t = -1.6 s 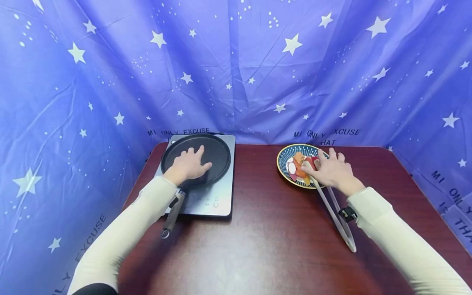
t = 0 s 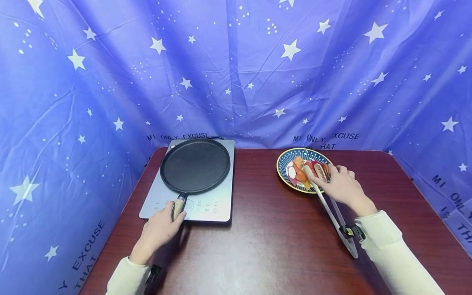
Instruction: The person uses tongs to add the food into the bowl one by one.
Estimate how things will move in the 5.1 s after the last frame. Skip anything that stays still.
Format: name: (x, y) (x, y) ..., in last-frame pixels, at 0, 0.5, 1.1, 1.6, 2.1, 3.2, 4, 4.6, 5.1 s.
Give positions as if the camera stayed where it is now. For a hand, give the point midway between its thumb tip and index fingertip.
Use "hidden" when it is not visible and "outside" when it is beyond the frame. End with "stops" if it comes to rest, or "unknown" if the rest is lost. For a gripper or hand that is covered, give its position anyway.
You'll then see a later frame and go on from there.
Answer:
cream-tipped kitchen tongs: (330, 209) (330, 209) (330, 209) (330, 209) (329, 204) (339, 196) (338, 190) stops
right hand: (326, 171) (330, 176) (337, 188) (341, 215) (342, 222) (355, 208) (353, 201) stops

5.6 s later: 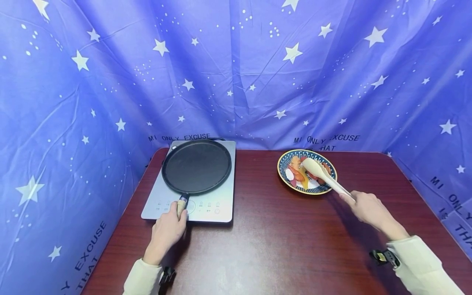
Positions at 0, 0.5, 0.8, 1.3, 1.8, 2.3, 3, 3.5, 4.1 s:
cream-tipped kitchen tongs: (338, 188) (337, 188) (335, 187) (333, 188) (328, 186) (310, 180) (276, 177) (258, 178) (244, 179)
red sausage: (308, 170) (307, 168) (305, 165) (303, 164) (297, 161) (279, 157) (245, 158) (226, 161) (213, 165)
right hand: (353, 201) (350, 201) (347, 199) (344, 200) (340, 198) (324, 193) (290, 190) (272, 191) (255, 192)

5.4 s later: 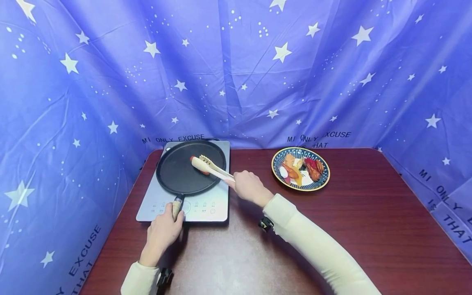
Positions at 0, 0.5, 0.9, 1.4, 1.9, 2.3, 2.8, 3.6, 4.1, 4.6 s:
cream-tipped kitchen tongs: (224, 175) (220, 173) (218, 170) (215, 166) (213, 165) (211, 163) (215, 160) (254, 158) (279, 164) (312, 178)
red sausage: (199, 166) (196, 164) (195, 162) (194, 159) (193, 157) (192, 156) (194, 152) stops
right hand: (237, 183) (233, 180) (230, 178) (227, 174) (223, 173) (221, 171) (226, 168) (267, 165) (293, 172) (326, 187)

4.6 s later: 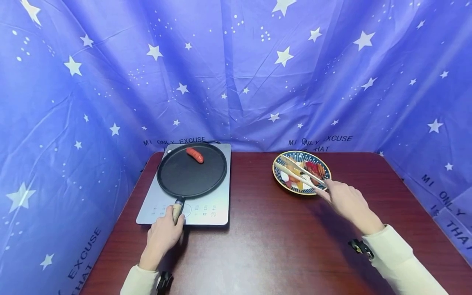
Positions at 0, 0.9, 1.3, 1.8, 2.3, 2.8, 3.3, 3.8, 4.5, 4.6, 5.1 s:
cream-tipped kitchen tongs: (313, 182) (325, 193) (329, 190) (328, 188) (328, 187) (327, 187) (325, 185) (313, 182) (283, 177) (278, 176) (257, 178)
orange-brown chicken wing: (293, 176) (293, 176) (299, 171) (300, 172) (300, 169) (299, 167) (296, 162) (283, 155) (251, 152) (246, 152) (224, 155)
right hand: (327, 191) (342, 202) (345, 202) (343, 199) (342, 198) (341, 198) (339, 195) (327, 191) (298, 188) (293, 187) (271, 188)

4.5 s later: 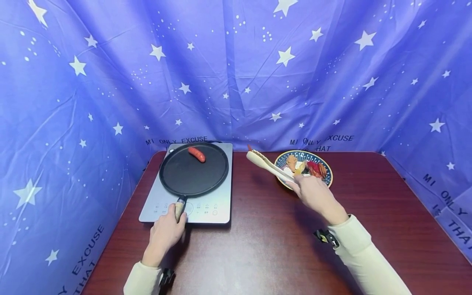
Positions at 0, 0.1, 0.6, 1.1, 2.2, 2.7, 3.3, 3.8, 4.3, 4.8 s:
cream-tipped kitchen tongs: (285, 176) (279, 175) (259, 176) (241, 182) (221, 183) (217, 182) (214, 180) (213, 178) (212, 175) (209, 173)
orange-brown chicken wing: (253, 151) (247, 151) (225, 154) (209, 163) (192, 170) (188, 170) (188, 168) (189, 166) (190, 163) (190, 161)
right hand: (299, 187) (294, 186) (272, 187) (255, 191) (234, 191) (229, 189) (227, 187) (225, 185) (223, 183) (220, 180)

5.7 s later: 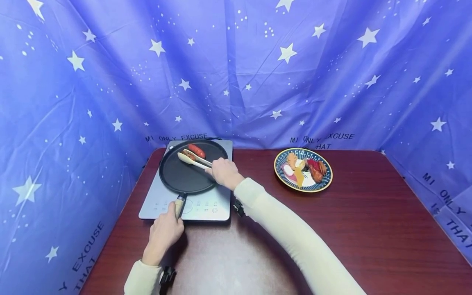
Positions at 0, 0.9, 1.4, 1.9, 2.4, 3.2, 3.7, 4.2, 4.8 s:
cream-tipped kitchen tongs: (206, 166) (218, 158) (247, 162) (265, 162) (278, 164) (314, 176) (315, 182) stops
right hand: (217, 172) (230, 165) (259, 169) (278, 171) (292, 172) (329, 180) (329, 190) (328, 193) (329, 194)

